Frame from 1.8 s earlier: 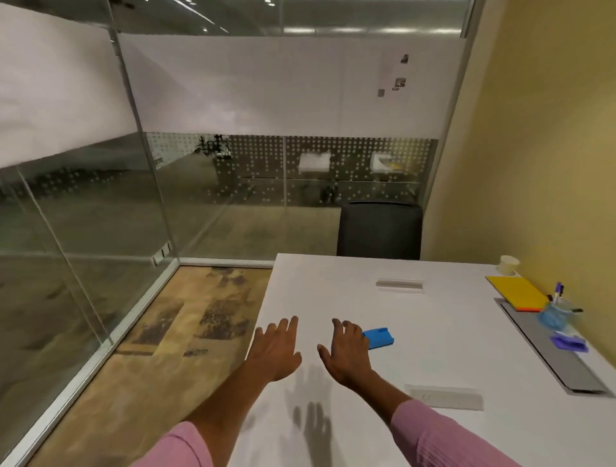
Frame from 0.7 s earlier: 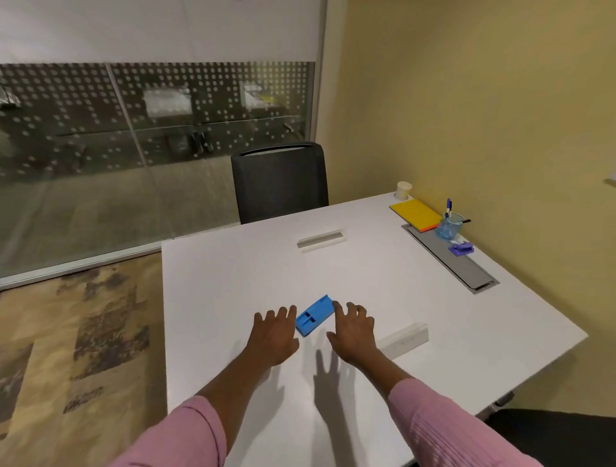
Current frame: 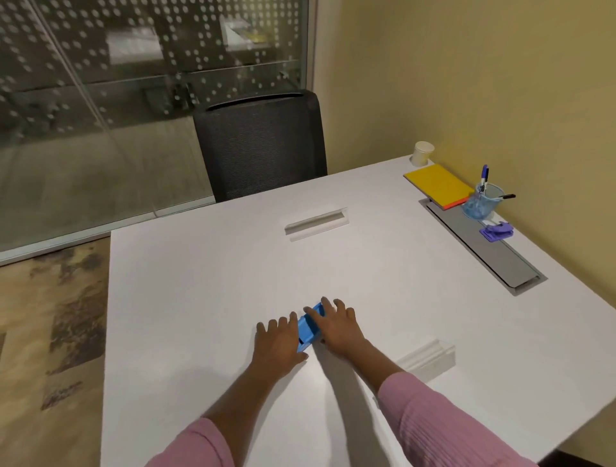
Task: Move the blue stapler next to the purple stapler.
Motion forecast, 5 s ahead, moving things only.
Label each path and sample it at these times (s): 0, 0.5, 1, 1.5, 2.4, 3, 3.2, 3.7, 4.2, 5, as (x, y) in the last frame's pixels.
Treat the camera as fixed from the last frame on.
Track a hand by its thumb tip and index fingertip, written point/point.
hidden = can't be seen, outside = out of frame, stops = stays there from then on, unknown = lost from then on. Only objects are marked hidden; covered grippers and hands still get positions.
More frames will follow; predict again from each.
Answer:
blue stapler: (309, 326) (315, 332) (388, 381) outside outside outside outside (551, 252) (519, 253) (519, 248)
left hand: (306, 352)/(290, 313) (307, 343)/(306, 316) (374, 400)/(357, 355) outside outside outside outside (558, 262)/(537, 243) (533, 267)/(509, 249) (534, 266)/(509, 243)
right hand: (322, 333)/(309, 304) (329, 335)/(324, 313) (397, 403)/(399, 357) outside outside outside outside (573, 260)/(561, 237) (535, 260)/(525, 240) (532, 250)/(528, 228)

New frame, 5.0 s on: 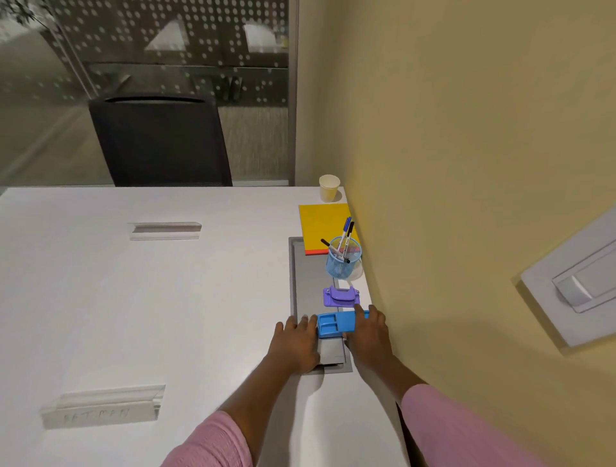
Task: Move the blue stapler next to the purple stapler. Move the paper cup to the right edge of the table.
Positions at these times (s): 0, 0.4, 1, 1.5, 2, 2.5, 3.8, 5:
left hand: (317, 348)/(312, 312) (266, 355)/(253, 309) outside unknown
right hand: (344, 330)/(358, 302) (277, 338)/(297, 296) outside unknown

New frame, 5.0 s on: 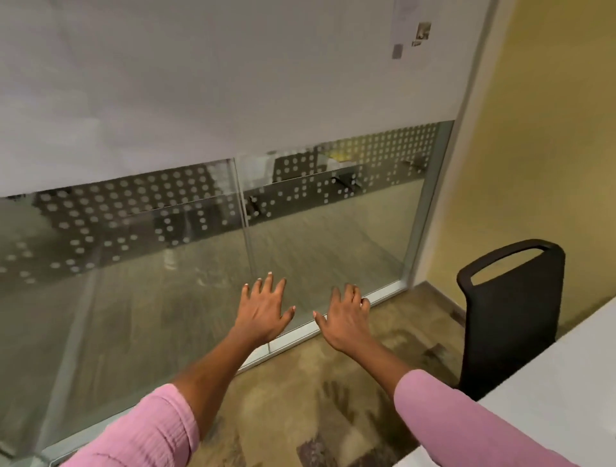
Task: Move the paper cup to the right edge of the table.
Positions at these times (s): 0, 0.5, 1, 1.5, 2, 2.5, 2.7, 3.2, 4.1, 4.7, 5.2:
left hand: (295, 306)/(281, 278) (352, 227)/(347, 211) (429, 203)/(430, 194) (526, 207)/(534, 199) (604, 237)/outside outside outside outside outside outside outside
right hand: (314, 312)/(336, 293) (366, 228)/(386, 219) (440, 199)/(462, 201) (543, 200)/(571, 207) outside outside outside outside outside outside outside

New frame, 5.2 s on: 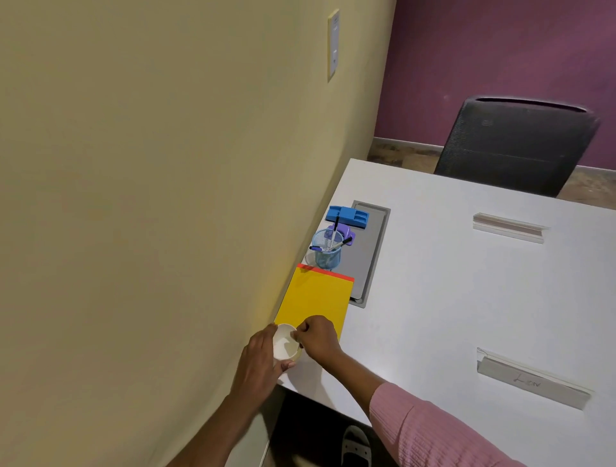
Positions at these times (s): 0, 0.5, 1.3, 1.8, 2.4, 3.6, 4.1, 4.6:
white paper cup: (285, 343) (305, 329) (520, 366) outside outside outside outside outside
left hand: (294, 363)/(274, 325) (303, 339)/(285, 311) (573, 406)/(520, 337) outside/(613, 377) outside/(587, 377) (575, 434)/(526, 385) (431, 396)/(399, 358) (312, 373)/(289, 342)
right hand: (292, 335)/(297, 341) (318, 327)/(320, 337) (558, 385)/(558, 394) outside outside outside (470, 378)/(475, 358) (331, 352)/(339, 343)

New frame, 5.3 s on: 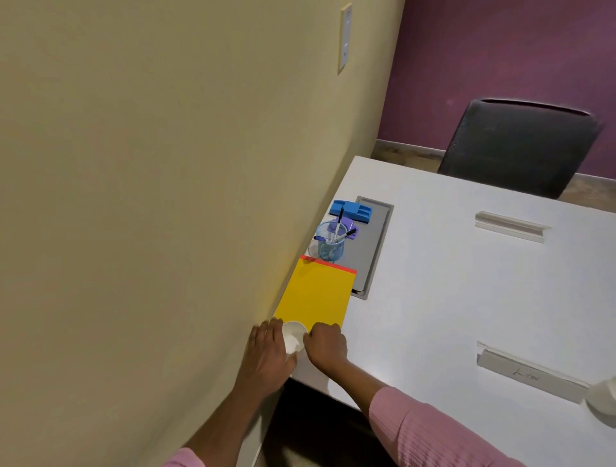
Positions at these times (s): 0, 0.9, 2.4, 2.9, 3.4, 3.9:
white paper cup: (294, 337) outside outside outside outside outside
left hand: (294, 356)/(279, 326) outside outside outside outside outside
right hand: (310, 333)/(315, 346) outside unknown

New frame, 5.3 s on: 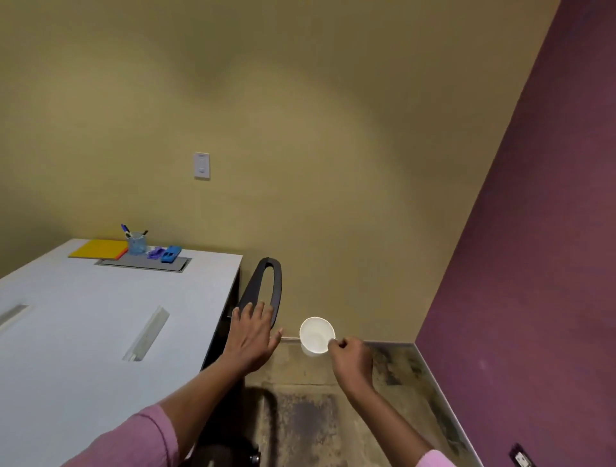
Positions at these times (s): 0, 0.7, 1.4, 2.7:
white paper cup: (317, 336) (293, 259) (225, 248) (168, 287)
left hand: (281, 328)/(269, 309) (271, 274)/(253, 265) (209, 267)/(189, 263) (177, 304)/(156, 309)
right hand: (334, 342)/(340, 358) (302, 260)/(313, 263) (234, 246)/(241, 249) (175, 284)/(183, 282)

